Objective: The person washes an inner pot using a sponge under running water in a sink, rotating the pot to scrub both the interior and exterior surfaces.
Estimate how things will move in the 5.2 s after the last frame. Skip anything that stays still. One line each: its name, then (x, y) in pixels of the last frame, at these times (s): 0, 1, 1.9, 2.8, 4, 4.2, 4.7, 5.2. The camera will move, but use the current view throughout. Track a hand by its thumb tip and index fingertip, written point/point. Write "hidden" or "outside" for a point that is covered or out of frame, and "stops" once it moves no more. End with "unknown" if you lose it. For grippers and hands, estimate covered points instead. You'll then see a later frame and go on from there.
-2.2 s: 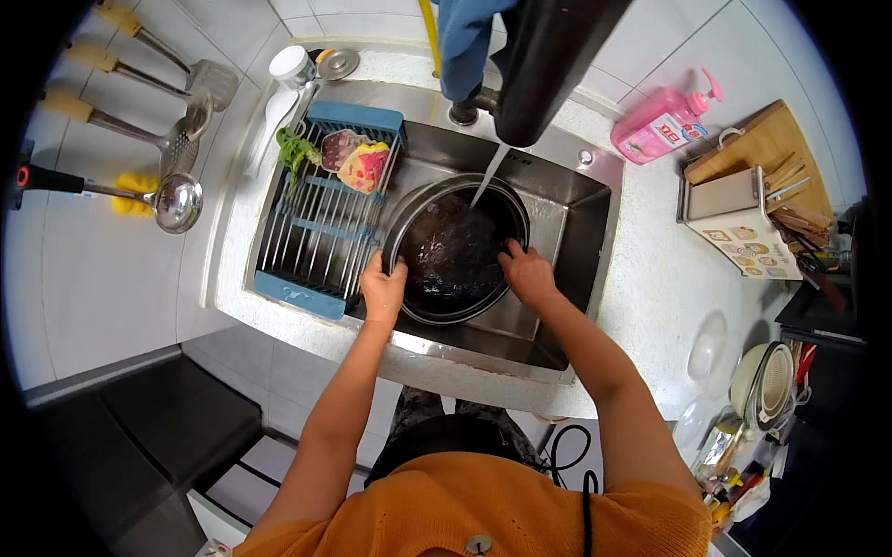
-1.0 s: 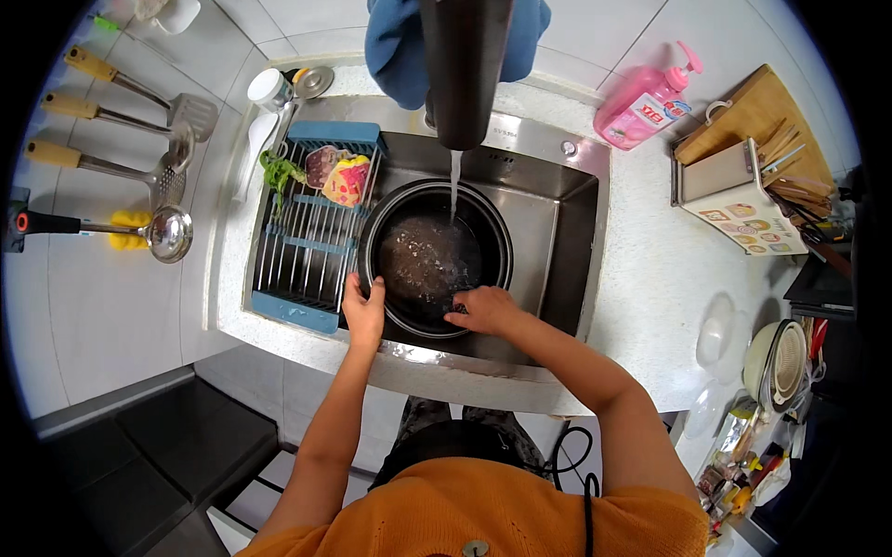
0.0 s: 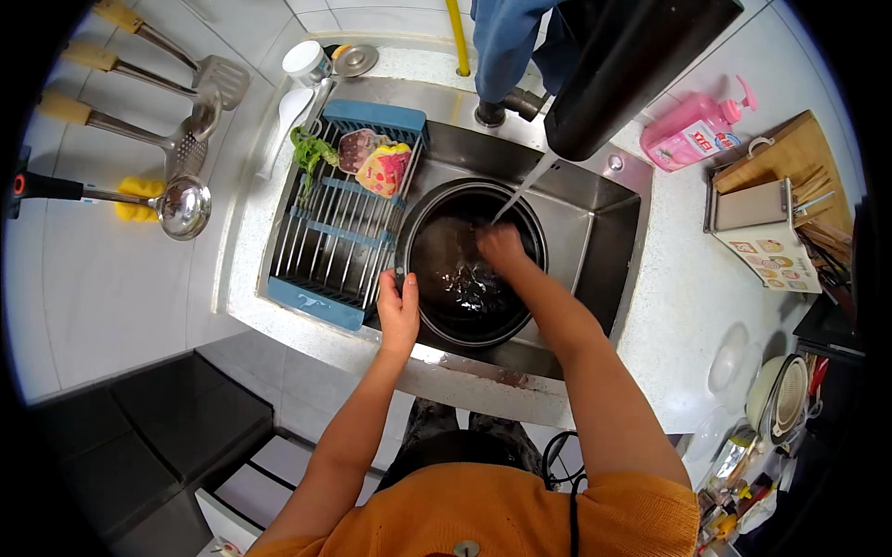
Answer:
metal inner pot with black interior: (470, 263) (467, 264) (474, 264) (477, 265) (479, 266) (479, 266) (481, 265) (492, 254)
dark steel wool scrubber: (481, 230) (444, 306) (473, 313) (502, 316) (492, 327) (525, 286) (538, 255) (535, 281)
left hand: (412, 279)/(406, 278) (405, 280)/(401, 275) (415, 279)/(412, 275) (416, 278)/(410, 273) (418, 277)/(413, 276) (420, 277)/(415, 275) (419, 275)/(416, 272) (444, 273)/(424, 252)
right hand: (483, 248)/(483, 243) (449, 314)/(440, 302) (472, 318)/(466, 307) (516, 325)/(501, 316) (501, 338)/(482, 322) (537, 309)/(516, 299) (556, 274)/(534, 269) (532, 290)/(529, 271)

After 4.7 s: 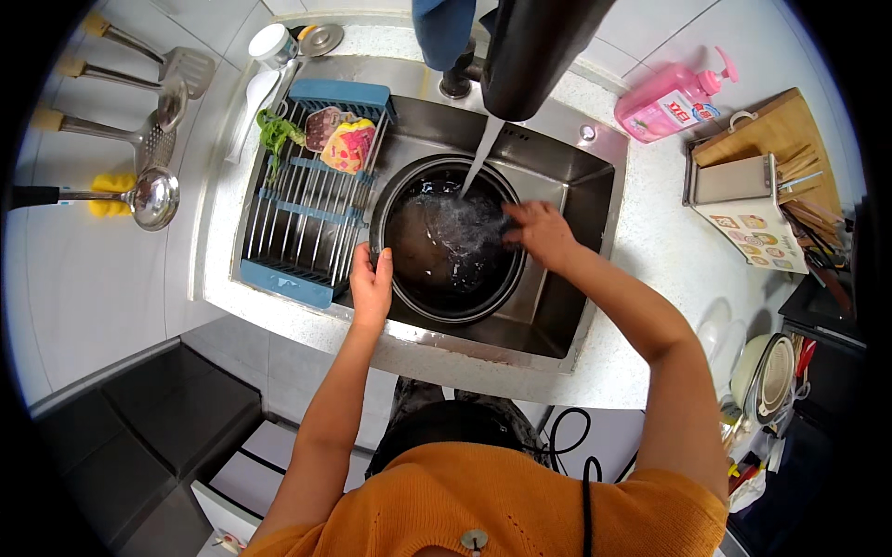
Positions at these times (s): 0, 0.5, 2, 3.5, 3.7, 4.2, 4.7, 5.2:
dark steel wool scrubber: (509, 227) (508, 254) (407, 270) (441, 289) (499, 219) (452, 259) (392, 216) (507, 192)
left hand: (386, 251)/(384, 248) (409, 247)/(390, 227) (380, 258)/(381, 261) (380, 249)/(379, 267) (381, 251)/(379, 266) (381, 251)/(381, 265) (366, 251)/(375, 268) (368, 251)/(376, 267)
right hand: (527, 246)/(505, 242) (505, 262)/(501, 243) (415, 273)/(411, 266) (457, 301)/(441, 288) (512, 237)/(498, 231) (453, 260)/(449, 249) (406, 241)/(389, 215) (500, 201)/(514, 184)

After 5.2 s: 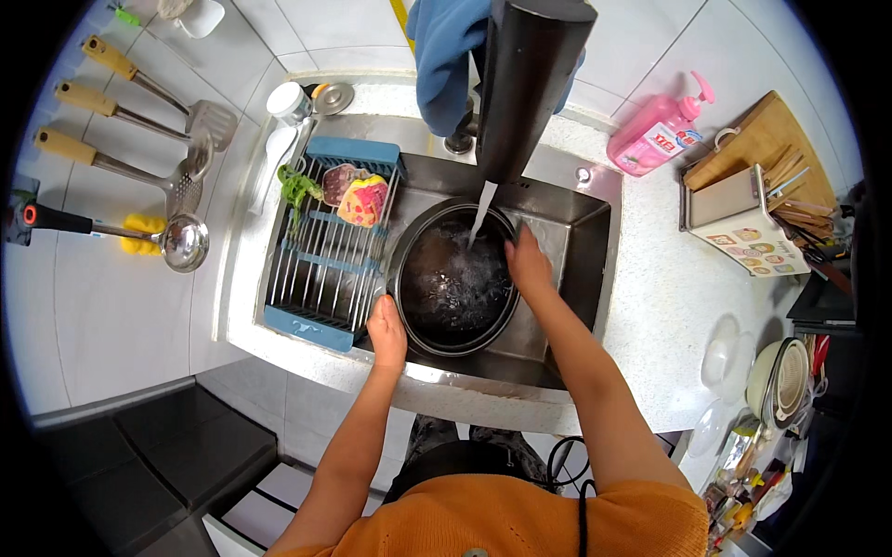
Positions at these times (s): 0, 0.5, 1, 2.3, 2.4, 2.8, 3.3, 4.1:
dark steel wool scrubber: (513, 237) (517, 279) (498, 238) (454, 317) (451, 323) (433, 222) (538, 292) (519, 299)
left hand: (385, 298)/(393, 313) (398, 314)/(405, 329) (412, 244)/(403, 235) (383, 268)/(391, 290) (381, 270)/(391, 290) (378, 278)/(390, 293) (424, 272)/(415, 280) (490, 332)/(484, 325)
right hand: (506, 246)/(519, 228) (502, 292)/(516, 275) (497, 253)/(504, 228) (475, 308)/(473, 300) (458, 323)/(453, 309) (429, 235)/(435, 216) (527, 283)/(537, 284) (515, 287)/(526, 273)

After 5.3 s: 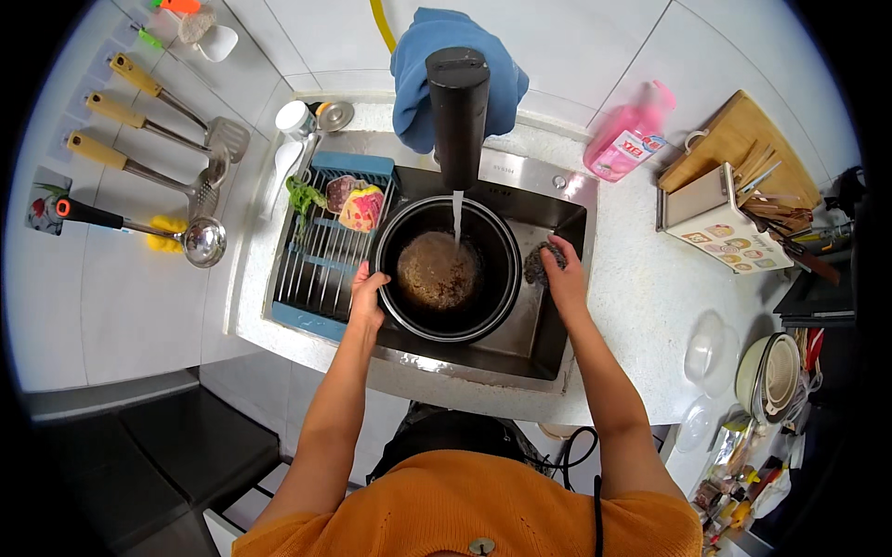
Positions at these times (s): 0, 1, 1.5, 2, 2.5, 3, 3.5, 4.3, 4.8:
dark steel wool scrubber: (544, 263) (453, 247) (468, 327) (496, 276) (547, 257) (540, 245) (451, 261) (466, 219) (442, 281)
left hand: (388, 277)/(384, 264) (409, 254)/(400, 274) (408, 252)/(399, 268) (394, 284)/(401, 263) (439, 300)/(439, 290) (435, 255)/(430, 256) (430, 278)/(421, 283) (457, 307)/(442, 291) (426, 285)/(424, 293)
right hand: (544, 250)/(553, 239) (457, 265)/(452, 261) (480, 336)/(466, 321) (496, 288)/(499, 270) (541, 262)/(550, 245) (535, 243)/(545, 227) (447, 265)/(450, 248) (463, 225)/(461, 217) (456, 279)/(439, 264)

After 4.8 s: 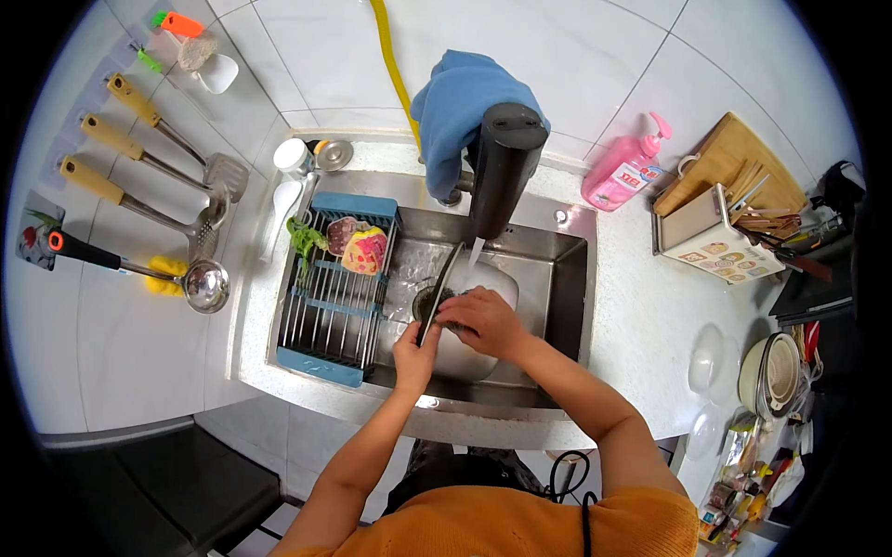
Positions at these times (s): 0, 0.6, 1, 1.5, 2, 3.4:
metal inner pot with black interior: (468, 315) (454, 319) (456, 319) (438, 312) (452, 312) (464, 299)
dark steel wool scrubber: (454, 322) (458, 299) (482, 309) (499, 316) (512, 284) (552, 301)
left hand: (436, 326)/(434, 334) (415, 324)/(412, 337) (410, 338)/(409, 350) (388, 319)/(399, 322) (395, 310)/(418, 308) (474, 335)/(468, 324)
right hand: (467, 319)/(451, 305) (447, 306)/(446, 297) (484, 267)/(476, 263) (503, 299)/(489, 301) (513, 289)/(512, 268) (558, 281)/(555, 279)

